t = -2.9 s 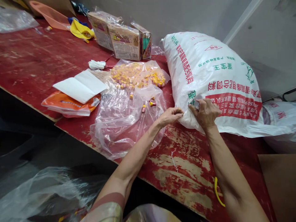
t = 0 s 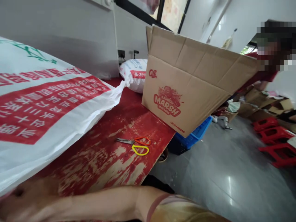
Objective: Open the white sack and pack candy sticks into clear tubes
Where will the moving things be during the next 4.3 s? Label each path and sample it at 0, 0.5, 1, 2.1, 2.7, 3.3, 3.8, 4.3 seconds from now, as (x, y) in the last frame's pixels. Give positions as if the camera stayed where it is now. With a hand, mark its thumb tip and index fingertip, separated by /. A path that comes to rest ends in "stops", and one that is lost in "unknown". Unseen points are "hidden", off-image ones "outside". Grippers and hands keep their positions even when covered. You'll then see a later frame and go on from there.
white woven sack with red and green print: hidden hidden outside (22, 104) outside outside outside outside
scissors with red and yellow handles: (135, 145) (135, 145) (135, 145) (137, 151) (132, 164) stops

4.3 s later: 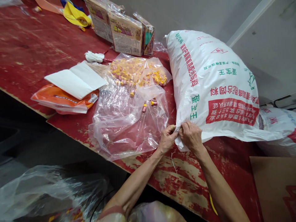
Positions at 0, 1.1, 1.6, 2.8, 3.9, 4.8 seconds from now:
white woven sack with red and green print: (213, 85) (217, 86) (219, 88) (221, 96) (223, 87) (223, 87)
left hand: (180, 133)/(181, 131) (181, 135)/(181, 128) (180, 135)/(179, 128) (174, 135)/(182, 130) (192, 116)/(186, 121) (193, 122)/(183, 126)
right hand: (182, 127)/(181, 129) (186, 129)/(185, 127) (182, 128)/(181, 129) (202, 153)/(196, 155) (185, 127)/(184, 127) (179, 136)/(179, 137)

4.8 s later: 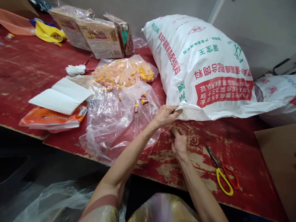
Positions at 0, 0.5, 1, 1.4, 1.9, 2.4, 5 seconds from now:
white woven sack with red and green print: (203, 67) (205, 67) (202, 72) (200, 72) (199, 69) (197, 70) (203, 81)
left hand: (182, 111)/(174, 117) (181, 115)/(175, 122) (169, 130)/(172, 124) (177, 126)/(173, 120) (175, 128)/(173, 122) (175, 126)/(173, 122) (176, 116)/(175, 118)
right hand: (173, 128)/(173, 129) (174, 120)/(174, 121) (172, 131)/(172, 134) (196, 144)/(194, 142) (174, 119)/(173, 120) (176, 122)/(175, 122) (235, 110)/(232, 112)

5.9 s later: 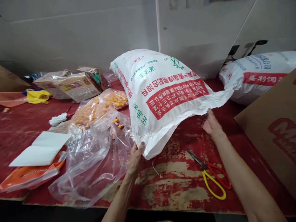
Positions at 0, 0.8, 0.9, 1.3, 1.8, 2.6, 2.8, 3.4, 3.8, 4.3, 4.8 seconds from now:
white woven sack with red and green print: (160, 96) (164, 93) (164, 92) (165, 91) (163, 93) (162, 96) (162, 97) (162, 95) (163, 96) (162, 94) (161, 92)
scissors with red and yellow handles: (208, 171) (208, 171) (208, 171) (205, 168) (207, 168) (184, 137) (183, 137) (180, 134) (180, 133) (181, 130) (182, 131)
left hand: (146, 141)/(145, 139) (151, 136)/(151, 141) (151, 135)/(149, 141) (152, 133)/(150, 139) (153, 133)/(153, 136) (154, 136)/(154, 139) (154, 136)/(153, 140) (154, 136)/(153, 140) (152, 135)/(152, 138) (151, 135)/(151, 137) (151, 133)/(150, 135)
right hand: (206, 110)/(202, 115) (170, 133)/(168, 132) (175, 141)/(175, 140) (214, 181)/(215, 177) (211, 176)/(213, 173) (183, 149)/(192, 137) (183, 148)/(192, 136) (180, 146)/(187, 131) (181, 147)/(186, 130) (184, 145)/(186, 130) (185, 144)/(188, 131)

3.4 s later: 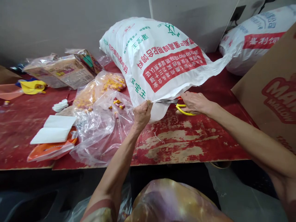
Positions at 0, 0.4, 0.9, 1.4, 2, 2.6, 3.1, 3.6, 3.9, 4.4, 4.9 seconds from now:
left hand: (152, 103)/(151, 108) (150, 102)/(150, 106) (148, 102)/(149, 106) (148, 102)/(148, 105) (149, 101)/(149, 105) (148, 101)/(147, 106) stops

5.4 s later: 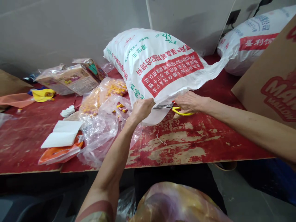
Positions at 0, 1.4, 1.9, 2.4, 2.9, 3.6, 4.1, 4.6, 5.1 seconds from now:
scissors with red and yellow handles: (173, 106) (169, 105) (168, 106) (166, 107) stops
left hand: (154, 103)/(152, 108) (154, 104)/(149, 109) (155, 104)/(149, 110) (155, 104)/(149, 109) (150, 110)/(146, 108) (145, 110)/(143, 113) (143, 111)/(144, 113) (143, 111)/(144, 113) (143, 111)/(141, 114)
right hand: (173, 116)/(180, 106) (171, 114)/(176, 103) (169, 116)/(174, 106) (169, 111)/(171, 104) (169, 110)/(168, 104) (165, 115)/(168, 104) (169, 114)/(172, 106) (167, 112)/(171, 107) (166, 116)/(170, 106)

